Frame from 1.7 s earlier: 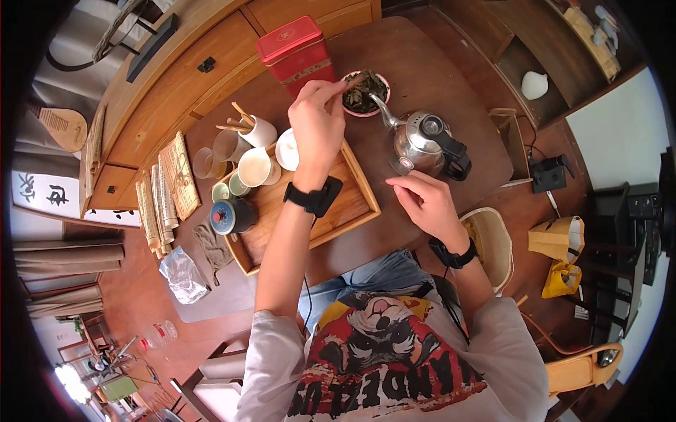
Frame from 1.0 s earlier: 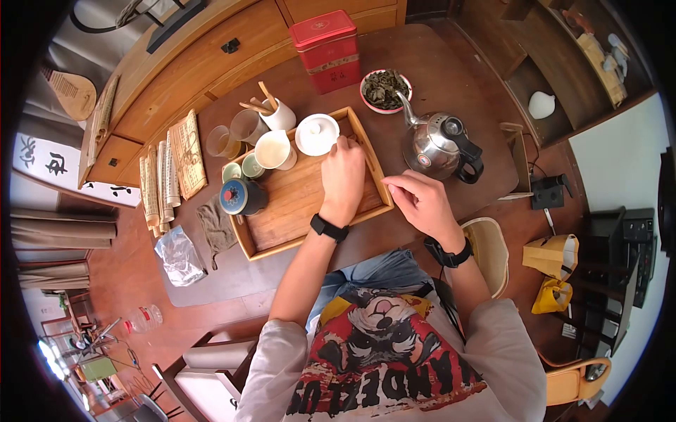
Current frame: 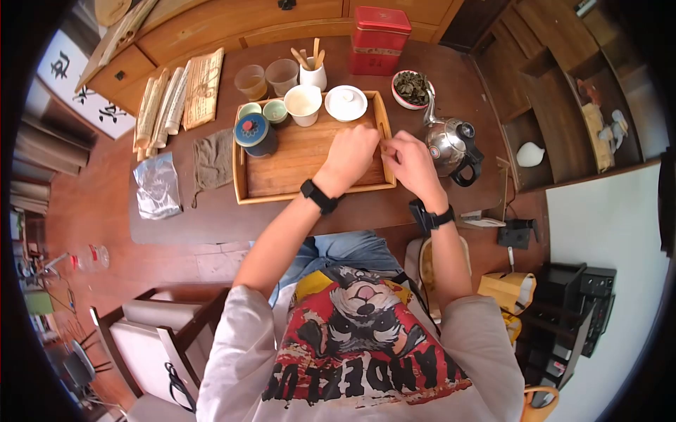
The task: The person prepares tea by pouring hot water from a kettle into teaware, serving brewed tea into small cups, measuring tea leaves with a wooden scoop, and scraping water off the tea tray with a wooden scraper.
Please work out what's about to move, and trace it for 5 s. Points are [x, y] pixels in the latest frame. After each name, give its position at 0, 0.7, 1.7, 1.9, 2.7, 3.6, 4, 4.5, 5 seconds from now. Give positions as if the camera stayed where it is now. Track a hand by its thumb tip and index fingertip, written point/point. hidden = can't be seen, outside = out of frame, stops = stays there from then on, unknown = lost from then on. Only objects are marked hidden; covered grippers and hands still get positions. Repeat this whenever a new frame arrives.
small wooden scraper: [382, 146] [384, 171] [335, 175] [355, 171] [371, 170] [393, 114] [436, 59] [429, 66] [400, 96]
left hand: [366, 147]/[368, 145] [372, 174]/[372, 173] [323, 186]/[325, 175] [340, 181]/[342, 171] [360, 177]/[361, 167] [382, 121]/[382, 116] [422, 63]/[425, 54] [417, 68]/[419, 60] [392, 98]/[392, 90]
right hand: [385, 157]/[384, 149] [385, 174]/[385, 170] [351, 171]/[349, 161] [397, 158]/[393, 149] [405, 157]/[401, 147] [419, 163]/[417, 156] [425, 171]/[422, 163] stops

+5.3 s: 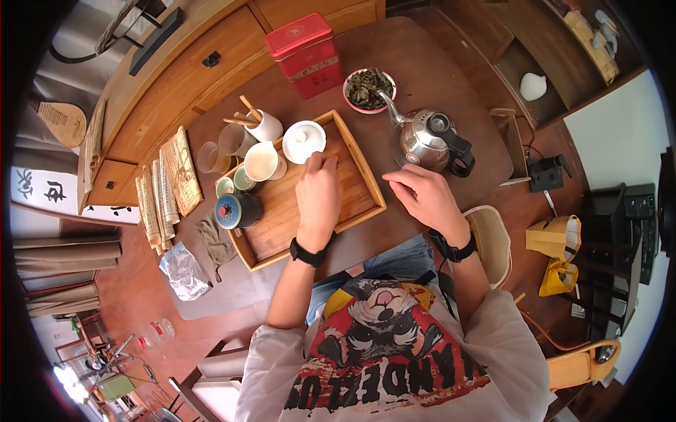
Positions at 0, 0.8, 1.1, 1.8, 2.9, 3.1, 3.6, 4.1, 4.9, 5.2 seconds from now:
small wooden scraper: [330, 158] [347, 172] [349, 192] hidden hidden hidden [363, 184] [342, 140] [352, 195] [342, 166]
left hand: [330, 170]/[333, 162] [348, 194]/[349, 190] [352, 209]/[353, 204] [332, 163]/[333, 147] [341, 167]/[333, 148] [344, 171]/[336, 154] [351, 181]/[345, 166] [334, 152]/[335, 152] [354, 211]/[358, 206] [340, 186]/[343, 179]
right hand: [396, 183]/[389, 177] [389, 189]/[383, 182] [382, 190]/[377, 184] [383, 191]/[377, 185] [353, 165]/[353, 162] [355, 168]/[355, 165] [364, 185]/[364, 182] [346, 149]/[347, 143] [369, 195]/[369, 191] [354, 172]/[354, 167]

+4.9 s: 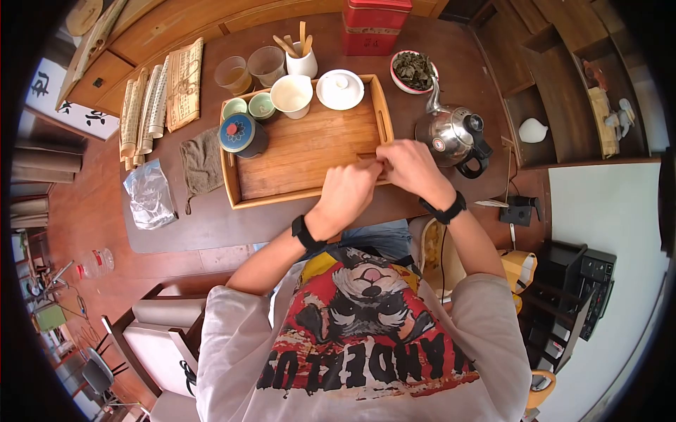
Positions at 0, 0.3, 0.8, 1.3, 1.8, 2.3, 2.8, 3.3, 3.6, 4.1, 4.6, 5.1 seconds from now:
small wooden scraper: [370, 158] [373, 127] [370, 107] [372, 169] [344, 159] [315, 175] [341, 168] [371, 164] [371, 163] [387, 122] [436, 42] [430, 59]
left hand: [370, 173]/[375, 170] [366, 145]/[370, 139] [365, 126]/[366, 123] [368, 196]/[375, 183] [337, 154]/[338, 147] [303, 183]/[305, 167] [329, 175]/[330, 163] [359, 171]/[359, 157] [362, 166]/[363, 158] [371, 122]/[373, 119] [417, 53]/[423, 42] [414, 60]/[420, 53]
right hand: [384, 164]/[386, 160] [380, 137]/[382, 132] [378, 112]/[376, 111] [386, 178]/[387, 173] [387, 155]/[389, 148] [390, 151]/[400, 157] [390, 142]/[398, 148] [390, 142]/[397, 147] [401, 146]/[401, 143] [420, 166]/[420, 162] [426, 171]/[427, 166] [422, 177]/[421, 173]

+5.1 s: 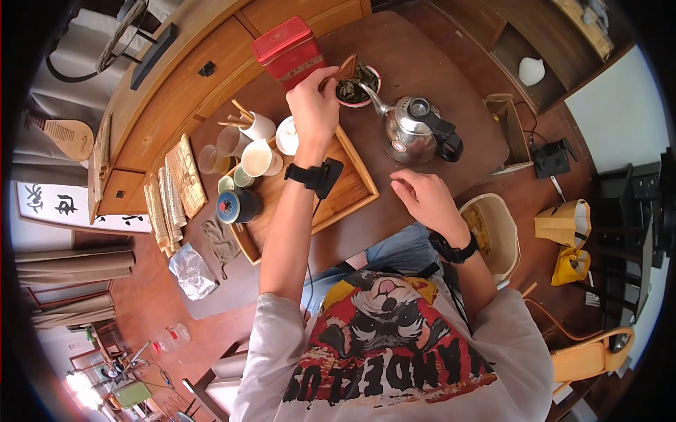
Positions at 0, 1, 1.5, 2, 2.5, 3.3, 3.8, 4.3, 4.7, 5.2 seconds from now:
small wooden scraper: [345, 71] [323, 149] [348, 184] [343, 167] [349, 186] [310, 213] [346, 192] [355, 188] [332, 87] [340, 69]
left hand: [332, 81]/[334, 70] [325, 163]/[327, 157] [349, 202]/[352, 197] [337, 184]/[340, 177] [340, 194]/[339, 190] [301, 224]/[299, 211] [337, 203]/[337, 188] [342, 190]/[346, 186] [317, 103]/[318, 93] [331, 78]/[328, 67]
right hand: [395, 184]/[396, 180] [384, 186]/[385, 181] [382, 185]/[381, 181] [359, 175]/[354, 168] [354, 190]/[350, 183] [350, 174]/[347, 170] [362, 168]/[357, 165] [376, 168]/[371, 163] [392, 170]/[387, 164] [411, 184]/[406, 179]

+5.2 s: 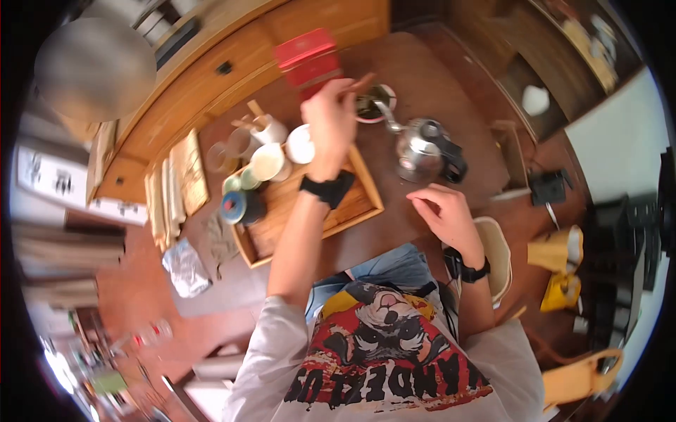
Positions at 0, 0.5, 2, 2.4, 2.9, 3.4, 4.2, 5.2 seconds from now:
small wooden scraper: [360, 84] [198, 232] hidden [325, 181] [337, 160] [350, 200] [359, 206] [326, 216]
left hand: [350, 92]/[349, 81] [204, 243]/[196, 237] [229, 254]/[229, 258] [331, 190]/[332, 185] [335, 174]/[338, 170] [347, 212]/[352, 204] [356, 223]/[361, 216] [316, 227]/[316, 215]
right hand: [417, 201]/[412, 196] [385, 199]/[380, 195] [373, 228]/[370, 222] [378, 218]/[375, 213] [378, 206]/[374, 202] [371, 197]/[367, 192] [370, 210]/[361, 202] [385, 194]/[378, 188]

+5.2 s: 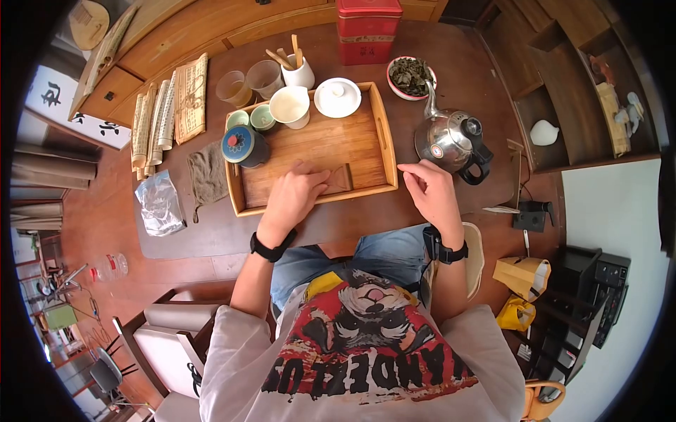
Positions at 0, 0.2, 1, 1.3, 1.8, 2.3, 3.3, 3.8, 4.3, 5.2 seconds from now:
small wooden scraper: [336, 179] [360, 175] [372, 171] [387, 144] [428, 49] [411, 60] [371, 158] [320, 182] [357, 173] [378, 166]
left hand: [323, 188]/[326, 175] [346, 182]/[350, 169] [362, 172]/[364, 165] [374, 144]/[378, 137] [409, 54]/[415, 43] [399, 62]/[399, 53] [367, 179]/[374, 172] [310, 174]/[310, 167] [345, 168]/[345, 164] [367, 158]/[368, 156]
right hand: [407, 174]/[402, 166] [406, 171]/[401, 163] [412, 176]/[408, 167] [416, 179]/[412, 170] [438, 188]/[435, 180] [434, 189]/[430, 181] [396, 170]/[392, 161] [400, 176]/[396, 166] [408, 175]/[403, 166] [415, 180]/[411, 173]

